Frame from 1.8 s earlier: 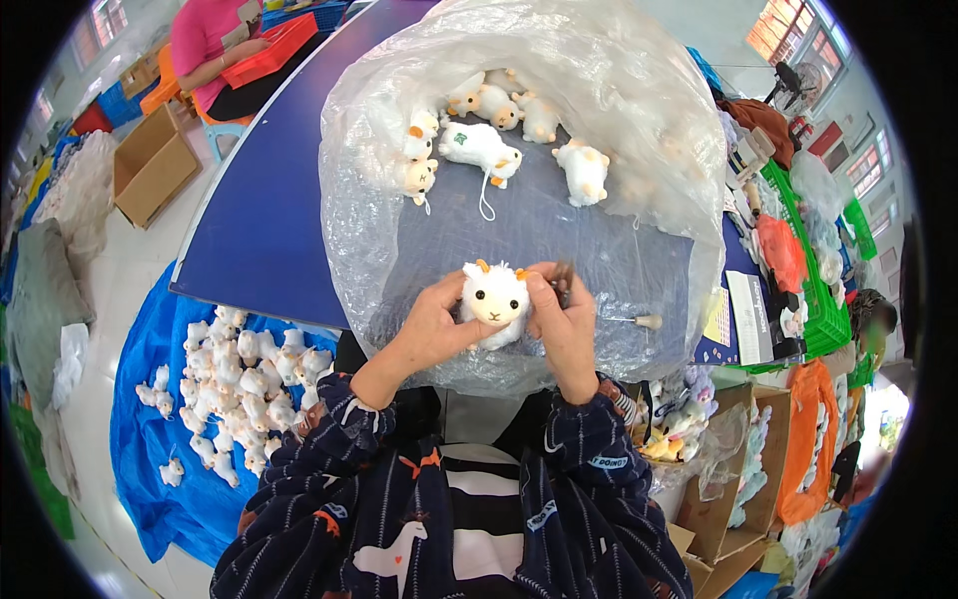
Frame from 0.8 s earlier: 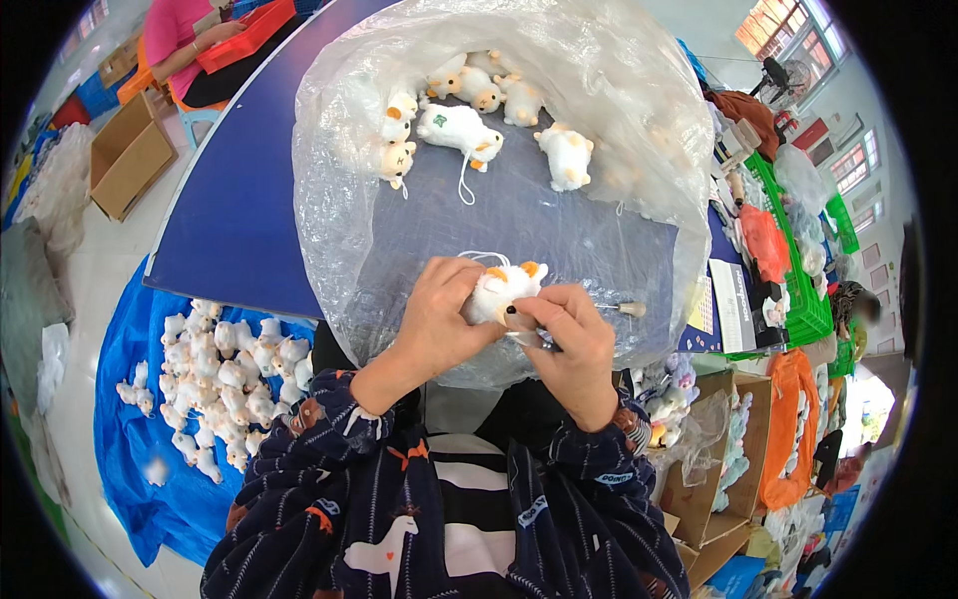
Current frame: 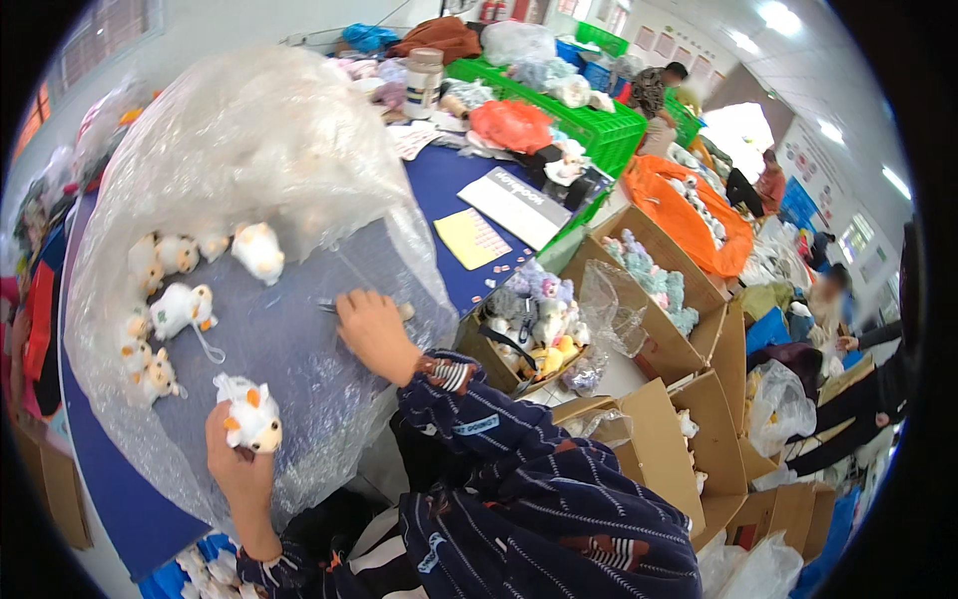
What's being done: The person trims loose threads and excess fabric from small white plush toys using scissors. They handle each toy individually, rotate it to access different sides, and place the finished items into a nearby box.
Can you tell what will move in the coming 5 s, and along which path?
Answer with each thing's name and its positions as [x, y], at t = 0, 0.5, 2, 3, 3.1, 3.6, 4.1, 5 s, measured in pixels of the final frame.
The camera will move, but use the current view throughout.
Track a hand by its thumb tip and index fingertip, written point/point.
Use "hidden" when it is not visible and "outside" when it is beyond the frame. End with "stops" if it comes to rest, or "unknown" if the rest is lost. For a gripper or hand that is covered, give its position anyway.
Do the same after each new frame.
white plush sheep toy: [249, 415] [259, 410] [300, 371] [326, 391] [321, 396] [302, 397] [313, 402] [316, 402]
black thread snips: [332, 307] [346, 322] stops
wooden-handled awl: [404, 311] [404, 311] [320, 351] [366, 373] [360, 377] [362, 412] [371, 429] hidden
left hand: [259, 434]/[228, 403] [263, 442]/[234, 408] [298, 401]/[273, 358] [345, 425]/[306, 373] [343, 430]/[303, 376] [331, 433]/[310, 390] [348, 447]/[339, 409] [347, 453]/[345, 415]
right hand: [341, 330]/[340, 306] [459, 333]/[456, 323] [314, 355]/[306, 359] [348, 379]/[335, 371] [345, 381]/[331, 373] [368, 414]/[362, 402] [374, 433]/[392, 427] [364, 441]/[378, 440]

